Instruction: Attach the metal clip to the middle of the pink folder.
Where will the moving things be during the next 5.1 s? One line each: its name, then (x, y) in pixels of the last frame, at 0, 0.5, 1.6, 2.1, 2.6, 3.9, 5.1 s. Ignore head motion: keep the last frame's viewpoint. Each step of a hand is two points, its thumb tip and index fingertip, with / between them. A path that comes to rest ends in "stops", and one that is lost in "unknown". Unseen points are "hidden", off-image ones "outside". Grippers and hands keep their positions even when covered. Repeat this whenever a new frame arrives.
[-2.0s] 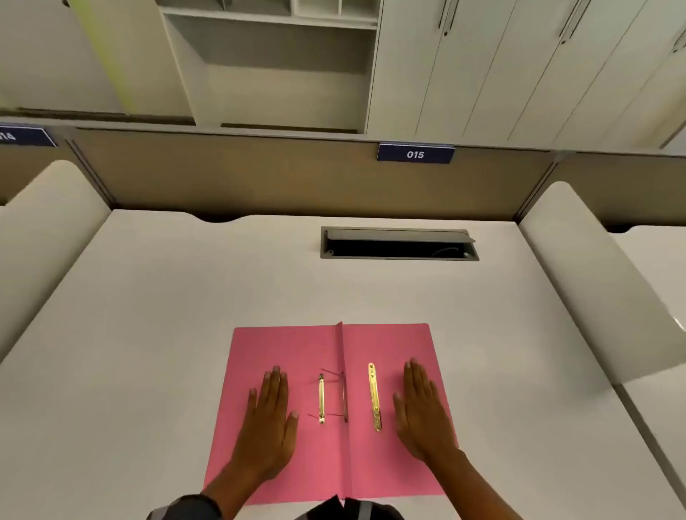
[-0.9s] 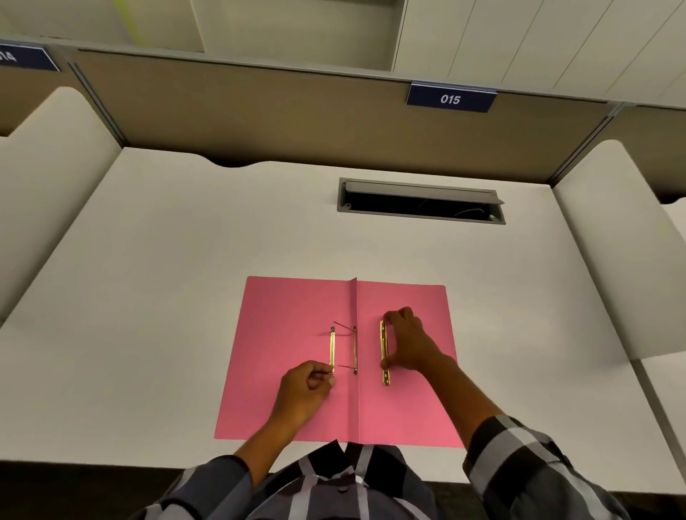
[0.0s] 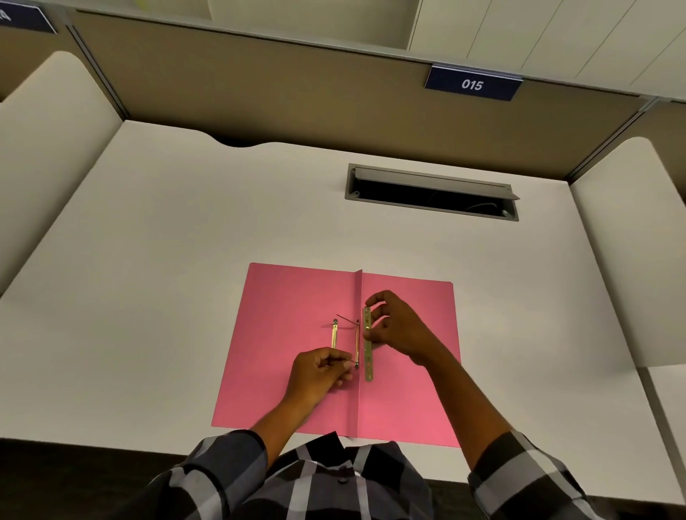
gold metal clip strip: (368, 343) (350, 340) (348, 339) (348, 339) (348, 338) (356, 345) (359, 349)
left hand: (347, 366)/(351, 359) (349, 365)/(353, 356) (334, 331)/(334, 311) (334, 333)/(334, 313) (343, 337)/(350, 322) (337, 361)/(351, 341) (364, 402)/(365, 349)
right hand: (370, 338)/(370, 309) (350, 334)/(352, 305) (351, 332)/(351, 305) (350, 333)/(351, 304) (350, 334)/(351, 305) (353, 338)/(355, 310) (367, 325)/(363, 323)

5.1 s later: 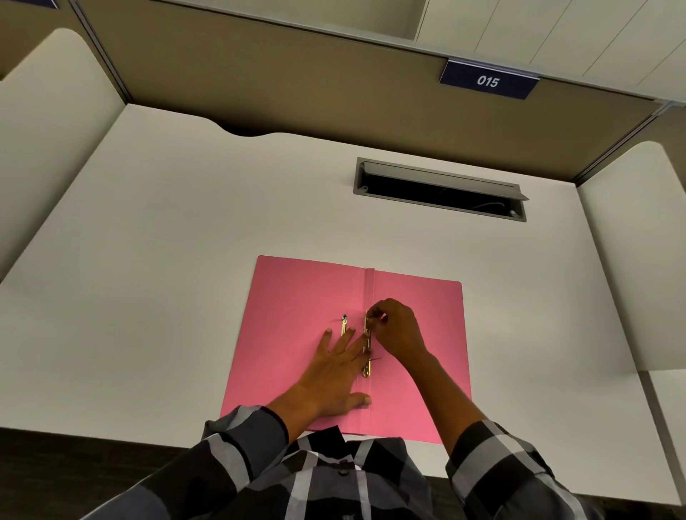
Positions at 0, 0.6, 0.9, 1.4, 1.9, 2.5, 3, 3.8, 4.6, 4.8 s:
left hand: (371, 398)/(372, 345) (366, 400)/(371, 346) (366, 399)/(370, 346) (366, 399)/(371, 345) (365, 400)/(369, 347) (364, 400)/(369, 346) (363, 400)/(370, 346) (360, 402)/(371, 344) (351, 396)/(367, 338) (350, 396)/(366, 338)
right hand: (374, 321)/(370, 319) (374, 316)/(370, 312) (369, 319)/(365, 306) (376, 318)/(374, 315) (373, 314)/(371, 310) (371, 315)/(365, 310) (373, 315)/(367, 310) (370, 319)/(379, 330) (372, 371)/(367, 365) (371, 376)/(368, 372)

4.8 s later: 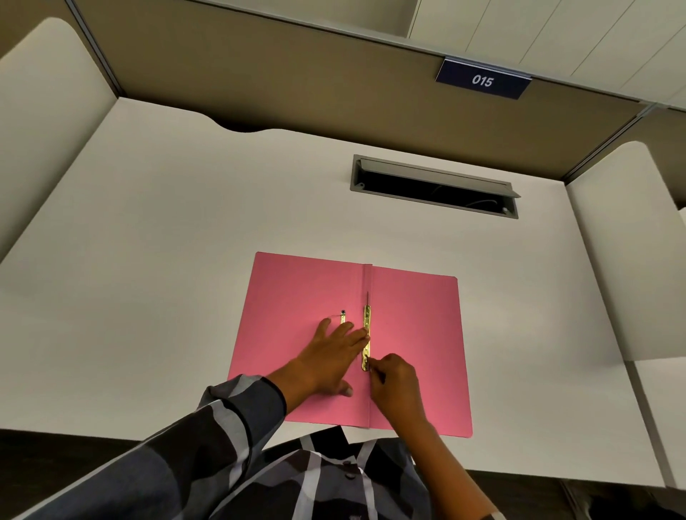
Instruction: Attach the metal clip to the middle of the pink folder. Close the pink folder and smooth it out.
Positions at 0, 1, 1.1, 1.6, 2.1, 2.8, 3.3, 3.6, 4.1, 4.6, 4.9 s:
pink folder: (354, 341) (354, 341) (354, 341) (354, 341) (354, 341) (354, 341) (354, 341) (354, 341) (356, 343) (369, 347) (392, 349)
left hand: (351, 390)/(366, 333) (352, 391)/(365, 335) (350, 391)/(365, 334) (351, 391)/(365, 335) (352, 388)/(365, 335) (351, 392)/(367, 334) (286, 340)/(257, 317) (268, 343)/(234, 331) (249, 325)/(248, 337) (257, 310)/(262, 306) (308, 309)/(313, 297)
right hand: (371, 370)/(368, 366) (367, 372)/(364, 373) (368, 376)/(366, 370) (366, 374)/(363, 377) (351, 375)/(357, 383) (366, 396)/(364, 386) (365, 394)/(375, 387) (364, 394)/(377, 390) (365, 395)/(378, 391) (369, 393)/(379, 390) (411, 371)/(407, 371)

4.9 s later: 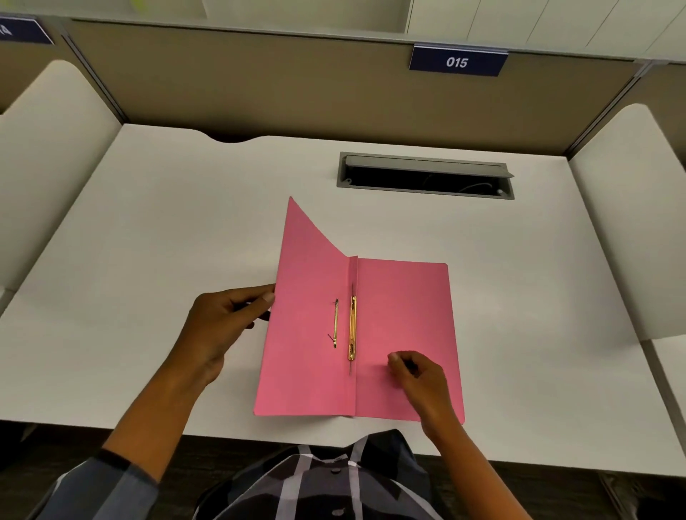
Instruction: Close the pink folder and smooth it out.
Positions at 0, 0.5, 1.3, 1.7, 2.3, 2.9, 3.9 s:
pink folder: (355, 330) (395, 328) (409, 331) (405, 335) (403, 334) (396, 317) (261, 177)
left hand: (271, 296)/(275, 284) (359, 303)/(364, 294) (347, 332)/(341, 327) (352, 334)/(349, 333) (358, 339)/(355, 328) (341, 318)/(345, 307) (207, 171)/(217, 169)
right hand: (393, 356)/(390, 357) (437, 322)/(403, 329) (493, 344)/(462, 346) (470, 358)/(466, 353) (462, 365)/(461, 356) (467, 355)/(463, 335) (313, 204)/(297, 188)

